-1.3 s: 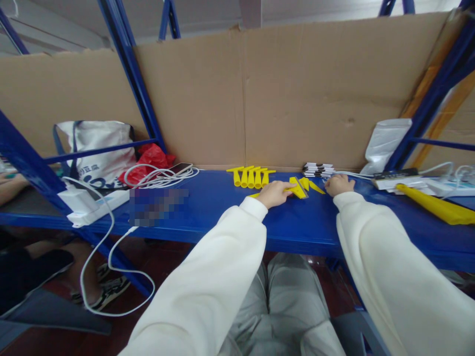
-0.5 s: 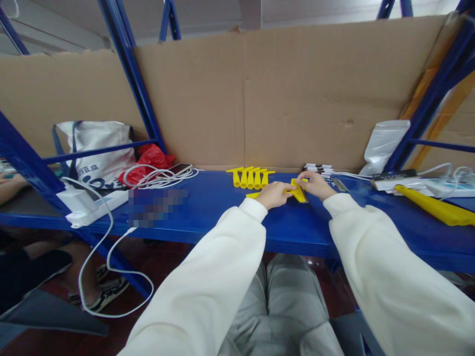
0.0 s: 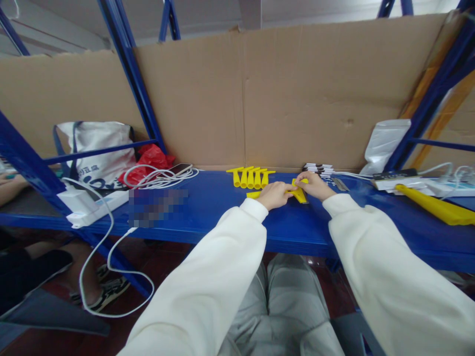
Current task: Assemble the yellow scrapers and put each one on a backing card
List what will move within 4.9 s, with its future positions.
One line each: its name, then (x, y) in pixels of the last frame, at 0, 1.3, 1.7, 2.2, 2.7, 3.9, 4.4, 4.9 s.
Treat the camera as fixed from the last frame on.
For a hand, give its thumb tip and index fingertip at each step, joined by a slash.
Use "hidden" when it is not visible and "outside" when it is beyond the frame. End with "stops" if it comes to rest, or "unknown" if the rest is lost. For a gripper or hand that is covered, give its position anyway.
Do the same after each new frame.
yellow plastic scraper: (292, 192) (288, 186) (287, 187) (286, 187) (286, 187) (276, 185) (276, 193) (276, 193)
left hand: (292, 194)/(297, 189) (285, 192)/(289, 178) (282, 191)/(289, 178) (285, 192)/(290, 182) (285, 192)/(290, 180) (285, 179)/(284, 176) (286, 188)/(286, 186) (287, 187)/(287, 184)
right hand: (294, 181)/(296, 184) (286, 181)/(291, 187) (287, 180)/(288, 185) (335, 179)/(337, 180) (335, 185)/(333, 184) (302, 174)/(302, 176) (294, 181)/(294, 183) (291, 180)/(294, 178)

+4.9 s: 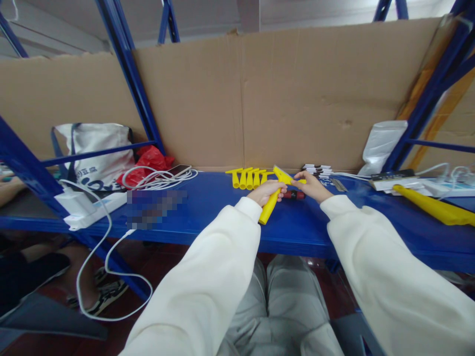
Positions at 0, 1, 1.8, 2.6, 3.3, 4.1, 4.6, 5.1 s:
yellow plastic scraper: (275, 194) (271, 194) (269, 195) (267, 196) stops
red and black screwdriver: (289, 195) (289, 195) (295, 179) (314, 169) stops
left hand: (286, 188)/(285, 185) (281, 185)/(280, 183) (279, 183)/(276, 180) (277, 187)/(273, 183) stops
right hand: (290, 181)/(292, 179) (290, 188)/(295, 187) (301, 167)/(309, 174) (330, 151)/(338, 162) (331, 151)/(338, 161) (330, 151)/(337, 162) (325, 156)/(331, 158) (321, 156)/(325, 158)

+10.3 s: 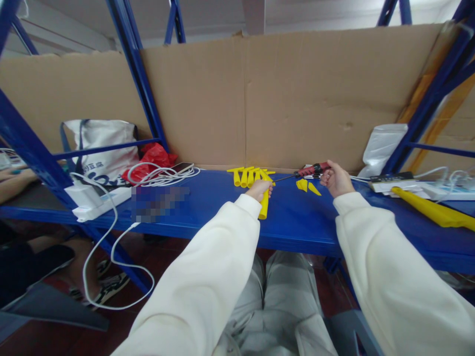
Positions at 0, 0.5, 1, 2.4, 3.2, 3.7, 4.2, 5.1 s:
red and black screwdriver: (310, 170) (308, 167) (309, 169) (311, 170) (295, 183) (287, 194) stops
left hand: (273, 184)/(273, 183) (272, 185)/(273, 183) (272, 185)/(273, 182) (274, 185)/(273, 182) (274, 183)/(274, 181) (277, 183)/(274, 168) (278, 190)/(282, 174) (278, 191)/(284, 177)
right hand: (324, 156)/(329, 167) (321, 157)/(327, 166) (325, 155)/(325, 165) (322, 156)/(331, 167) (302, 174)/(307, 179) (294, 188)/(297, 189) (330, 190)/(323, 184) (312, 181)/(313, 183)

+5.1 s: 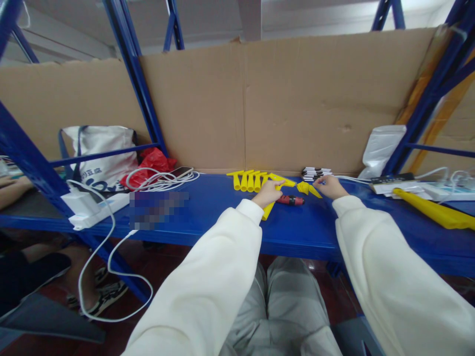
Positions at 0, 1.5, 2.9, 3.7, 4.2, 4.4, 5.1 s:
left hand: (279, 195)/(284, 181) (283, 198)/(297, 186) (277, 184)/(278, 166) (280, 189)/(279, 174) (282, 189)/(280, 174) (284, 190)/(282, 176) (292, 194)/(292, 178)
right hand: (313, 184)/(313, 187) (293, 185)/(297, 182) (337, 191)/(333, 182) (334, 190)/(330, 188) (326, 190)/(327, 191) (319, 185)/(320, 188) (291, 177)/(297, 183)

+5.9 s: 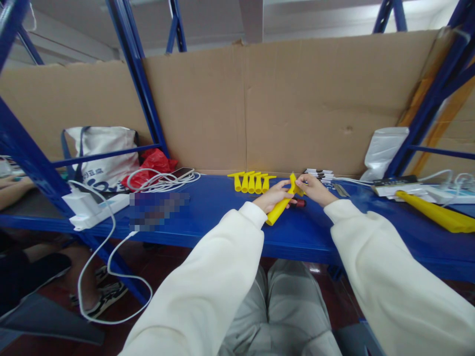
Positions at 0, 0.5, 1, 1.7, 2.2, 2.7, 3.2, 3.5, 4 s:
yellow plastic scraper: (283, 201) (283, 201) (283, 200) (274, 194) (273, 196) (273, 198) stops
red and black screwdriver: (294, 203) (294, 203) (294, 203) (288, 201) (295, 183) (316, 173) stops
left hand: (293, 196)/(294, 180) (294, 195)/(295, 181) (295, 194)/(296, 178) (280, 185)/(274, 174) (277, 188)/(272, 176) (278, 193)/(276, 182) stops
right hand: (292, 180)/(298, 185) (293, 177)/(298, 182) (296, 177)/(292, 178) (296, 206)/(297, 204) (303, 174)/(309, 179) (336, 156)/(336, 166) (340, 156)/(337, 165) (340, 156)/(337, 165) (335, 155)/(335, 162)

